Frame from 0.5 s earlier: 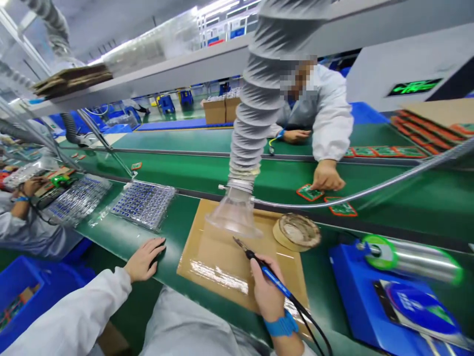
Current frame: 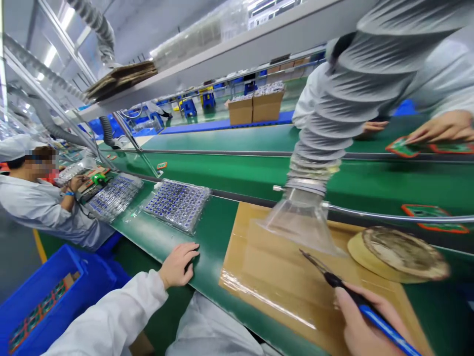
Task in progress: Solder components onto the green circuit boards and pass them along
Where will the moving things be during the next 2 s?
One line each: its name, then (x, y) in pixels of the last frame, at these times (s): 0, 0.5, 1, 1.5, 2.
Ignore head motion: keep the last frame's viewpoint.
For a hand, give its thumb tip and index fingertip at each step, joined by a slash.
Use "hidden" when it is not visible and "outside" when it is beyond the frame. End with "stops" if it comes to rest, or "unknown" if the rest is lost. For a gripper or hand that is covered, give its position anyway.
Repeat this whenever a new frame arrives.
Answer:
small blue wired component: hidden hidden hidden (205, 215) (243, 228)
left hand: (190, 266)/(201, 256) (167, 216)/(168, 214) (166, 211)/(165, 214) (202, 213)/(201, 213) (253, 222)/(248, 222)

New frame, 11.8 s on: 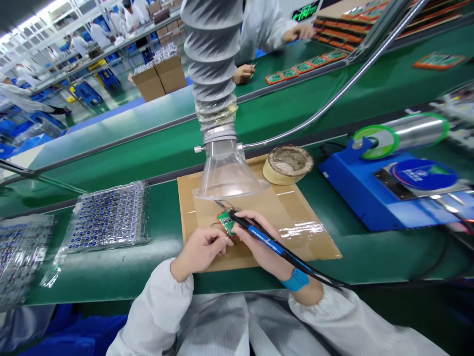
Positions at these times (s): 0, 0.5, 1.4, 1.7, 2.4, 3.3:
blue and black soldering iron: (260, 235) (259, 242) (301, 242) (286, 248) (282, 250) (297, 249)
small blue wired component: (218, 233) (216, 237) (210, 227) (211, 228) (212, 228) (213, 233)
left hand: (233, 239)/(230, 249) (231, 238)/(229, 243) (218, 227)/(219, 234) (218, 227)/(219, 234) (219, 228)/(220, 234) (218, 232)/(219, 235)
right hand: (235, 228)/(235, 218) (232, 233)/(232, 222) (265, 231)/(265, 226) (257, 238)/(259, 236) (254, 239)/(257, 238) (267, 237)/(269, 235)

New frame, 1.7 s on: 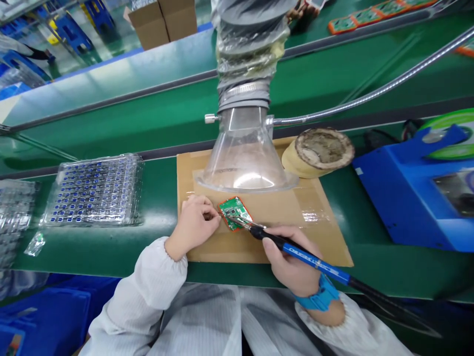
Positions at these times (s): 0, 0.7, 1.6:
blue and black soldering iron: (298, 253) (293, 255) (311, 256)
right hand: (263, 236)/(266, 235) (260, 237)/(263, 236) (275, 237)/(278, 234)

